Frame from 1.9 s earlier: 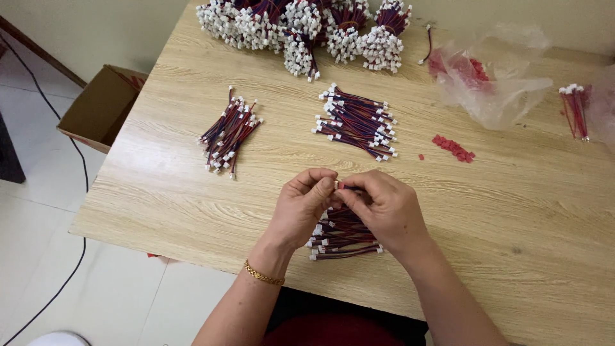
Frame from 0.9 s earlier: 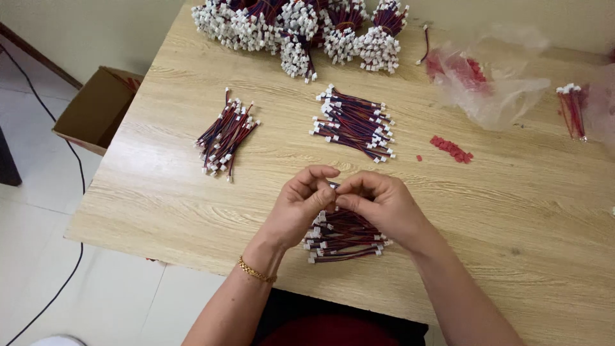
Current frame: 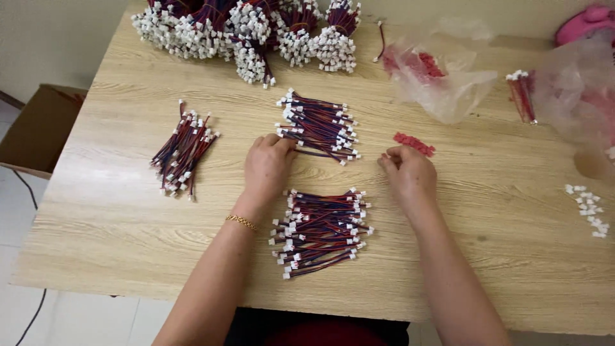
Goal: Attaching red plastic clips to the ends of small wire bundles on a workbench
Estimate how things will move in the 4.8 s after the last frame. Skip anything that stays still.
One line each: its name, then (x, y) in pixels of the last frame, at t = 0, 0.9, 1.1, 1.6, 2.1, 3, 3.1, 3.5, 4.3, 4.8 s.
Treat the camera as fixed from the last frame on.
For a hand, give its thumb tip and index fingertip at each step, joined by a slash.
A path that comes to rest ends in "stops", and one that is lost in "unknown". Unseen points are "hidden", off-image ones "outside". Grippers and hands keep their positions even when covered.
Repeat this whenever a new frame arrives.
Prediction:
red and blue wire with white connectors: (315, 154) (302, 174) (302, 178) (301, 194) (303, 193) (300, 204) (300, 206) (317, 194) hidden hidden
red and blue wire with white connectors: hidden hidden hidden hidden hidden hidden hidden hidden (302, 140) (285, 167)
small red plastic clip: (383, 156) (325, 175) (313, 179) (298, 195) (300, 192) hidden hidden hidden hidden hidden
left hand: (294, 154)/(292, 148) (291, 167)/(290, 161) (291, 173)/(284, 162) (292, 183)/(289, 171) (294, 185)/(290, 172) (295, 194)/(291, 174) (297, 197)/(294, 175) (297, 184)/(301, 175) (281, 139)/(282, 132) (272, 183)/(269, 173)
right hand: (381, 162)/(388, 156) (327, 185)/(328, 171) (313, 187)/(312, 173) (299, 198)/(291, 188) (300, 196)/(297, 189) (294, 201)/(292, 192) (294, 206)/(294, 196) (304, 192)/(301, 185) (423, 162)/(415, 150) (411, 171)/(420, 166)

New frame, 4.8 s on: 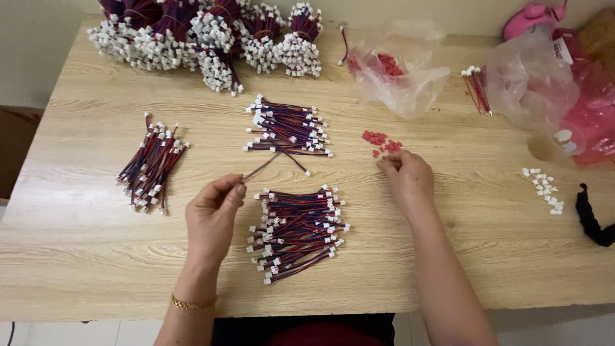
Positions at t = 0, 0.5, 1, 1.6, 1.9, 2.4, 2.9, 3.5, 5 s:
red and blue wire with white connectors: (256, 170) (282, 176) (292, 184) (286, 200) (283, 202) (288, 203) hidden hidden hidden
red and blue wire with white connectors: hidden hidden hidden hidden hidden hidden hidden (280, 148) (280, 198)
small red plastic clip: (381, 161) (337, 172) (274, 188) (265, 200) (263, 202) hidden hidden hidden hidden
small red plastic clip: hidden hidden hidden hidden hidden hidden hidden (374, 152) (265, 198)
left hand: (243, 188)/(239, 178) (254, 191)/(252, 181) (260, 191)/(258, 180) (264, 198)/(257, 181) (261, 201)/(256, 183) (272, 209)/(270, 191) (253, 148)/(257, 137) (256, 152)/(255, 146) (259, 197)/(256, 182)
right hand: (380, 165)/(388, 160) (369, 163)/(367, 155) (274, 196)/(275, 182) (267, 204)/(259, 196) (265, 205)/(257, 198) (272, 214)/(272, 204) (305, 190)/(296, 185) (370, 162)/(378, 155) (266, 200)/(262, 192)

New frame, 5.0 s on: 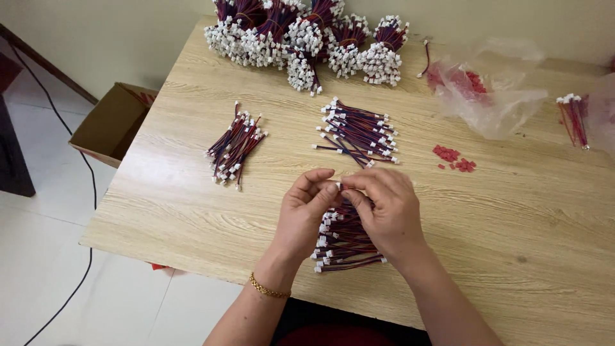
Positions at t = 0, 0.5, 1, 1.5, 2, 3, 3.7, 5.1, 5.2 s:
red and blue wire with white connectors: hidden hidden hidden hidden (345, 146) (345, 147) (356, 198) (352, 196) (355, 191)
small red plastic clip: hidden hidden hidden hidden hidden (393, 179) (343, 192) hidden hidden
left hand: (332, 187)/(331, 174) (337, 192)/(336, 177) (342, 196)/(338, 176) (345, 205)/(350, 193) (320, 145)/(325, 135) (327, 142)/(325, 136) (332, 192)/(331, 184) (343, 200)/(343, 186) (341, 190)/(342, 178)
right hand: (343, 189)/(343, 181) (346, 196)/(346, 187) (351, 199)/(346, 193) (352, 206)/(351, 199) (440, 172)/(446, 165) (392, 188)/(395, 173) (340, 195)/(337, 188) (345, 201)/(344, 195) (346, 194)/(341, 189)

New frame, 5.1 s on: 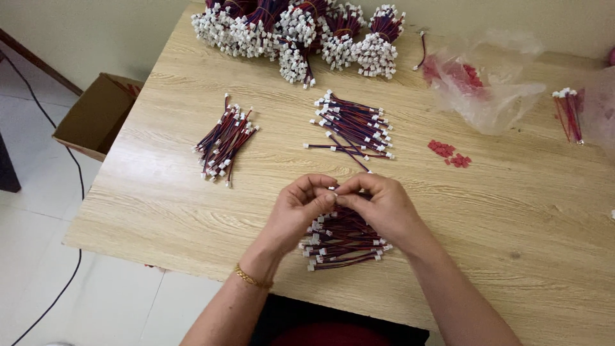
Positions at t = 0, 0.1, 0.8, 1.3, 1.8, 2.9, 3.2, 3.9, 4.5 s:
red and blue wire with white connectors: hidden hidden (350, 147) (324, 152) (360, 179) (340, 191) (340, 193) (354, 189) hidden
small red plastic clip: hidden hidden hidden hidden (331, 180) (336, 189) (338, 194) hidden hidden
left hand: (337, 198)/(336, 184) (334, 188)/(336, 175) (327, 136)/(329, 133) (302, 159)/(306, 152) (318, 177)/(315, 163) (333, 187)/(329, 171) (333, 192)/(328, 172) (331, 154)/(334, 143) (333, 153)/(335, 149)
right hand: (339, 199)/(337, 193) (340, 191)/(334, 186) (442, 165)/(449, 162) (432, 161)/(431, 163) (331, 192)/(329, 182) (337, 192)/(333, 189) (342, 192)/(335, 189) (349, 188)/(340, 182) (453, 172)/(447, 168)

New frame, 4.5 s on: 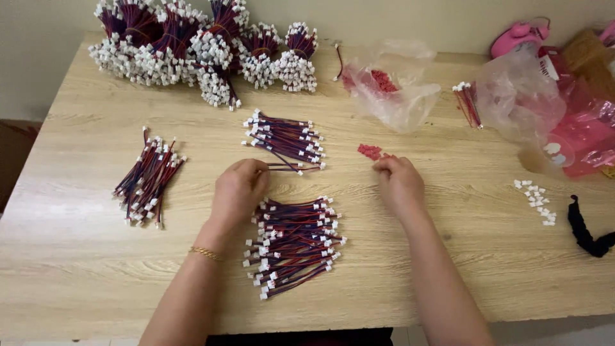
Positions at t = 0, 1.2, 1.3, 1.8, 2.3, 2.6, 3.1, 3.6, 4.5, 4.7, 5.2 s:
red and blue wire with white connectors: (291, 169) (276, 199) (275, 195) (286, 201) (280, 212) (278, 213) (274, 210) (272, 213) hidden hidden hidden
small red plastic clip: hidden hidden hidden (314, 196) (267, 212) (269, 214) (269, 208) (275, 220) hidden hidden hidden
left hand: (267, 174)/(268, 169) (257, 200)/(255, 193) (258, 203)/(256, 195) (263, 208)/(263, 199) (266, 211)/(259, 195) (267, 211)/(262, 194) (266, 207)/(260, 190) (272, 219)/(269, 196) (253, 148)/(249, 139) (255, 145)/(255, 135) (256, 150)/(259, 143)
right hand: (382, 173)/(377, 170) (368, 181)/(371, 179) (366, 182)/(368, 179) (315, 201)/(312, 187) (267, 216)/(264, 210) (270, 219)/(262, 211) (271, 210)/(265, 204) (274, 223)/(273, 214) (389, 181)/(386, 173) (388, 178)/(380, 166) (373, 173)/(375, 165)

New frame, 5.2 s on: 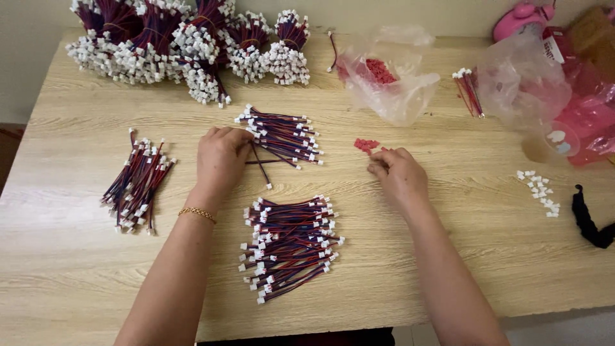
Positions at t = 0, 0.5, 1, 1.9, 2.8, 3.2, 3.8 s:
red and blue wire with white connectors: (272, 152) (264, 149) (269, 151) (273, 212) (282, 212) (280, 211) (284, 214)
small red plastic clip: hidden hidden (350, 174) (252, 213) (258, 212) (261, 212) hidden
left hand: (248, 147)/(251, 140) (243, 153)/(243, 134) (246, 142)/(248, 134) (241, 200)/(260, 207) (252, 197)/(265, 210) (250, 197)/(265, 209) (255, 199)/(269, 211)
right hand: (371, 168)/(372, 159) (369, 172)/(371, 167) (351, 179)/(351, 173) (250, 216)/(249, 211) (262, 213)/(257, 207) stops

